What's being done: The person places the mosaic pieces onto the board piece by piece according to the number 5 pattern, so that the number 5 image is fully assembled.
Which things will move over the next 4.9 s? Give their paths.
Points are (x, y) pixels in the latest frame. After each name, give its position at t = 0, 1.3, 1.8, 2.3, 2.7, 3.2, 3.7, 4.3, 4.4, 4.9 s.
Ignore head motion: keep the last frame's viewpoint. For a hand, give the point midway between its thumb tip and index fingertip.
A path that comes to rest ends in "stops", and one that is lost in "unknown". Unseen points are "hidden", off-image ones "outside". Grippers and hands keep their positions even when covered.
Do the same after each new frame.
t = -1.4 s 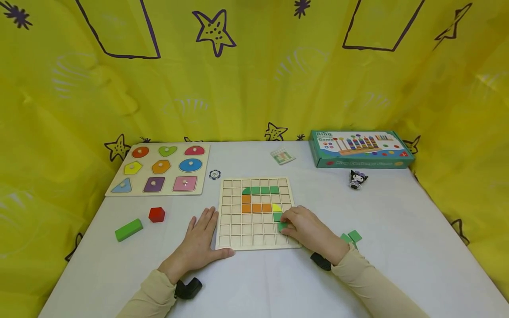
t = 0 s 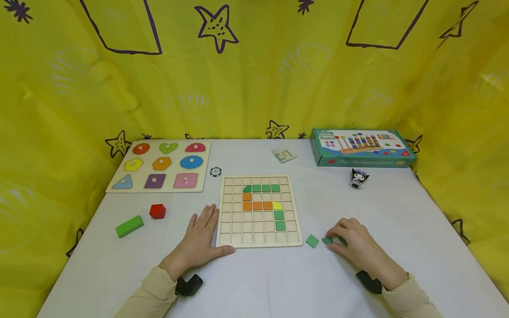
green quarter-circle tile: (327, 240) (284, 236) stops
green square tile: (346, 238) (346, 238) (346, 238) (345, 237) (345, 237) (304, 234) (270, 237) stops
right hand: (331, 244) (287, 238) (286, 236) (337, 232) (348, 239) (309, 236) (275, 241) (302, 235) (321, 232) (364, 239)

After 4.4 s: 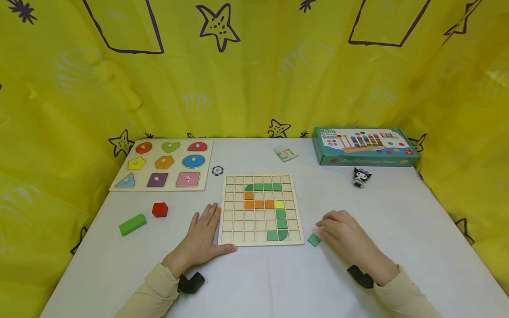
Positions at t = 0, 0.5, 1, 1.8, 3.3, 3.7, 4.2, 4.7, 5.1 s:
green square tile: (359, 235) (360, 235) (355, 227) (264, 234) stops
green quarter-circle tile: (356, 245) (356, 245) (356, 245) (356, 245) (353, 239) (348, 238) (288, 228) (248, 233) (247, 234)
right hand: (322, 231) (367, 238) (360, 231) (269, 235) (359, 246) (350, 241) (291, 232) (251, 238) (252, 239)

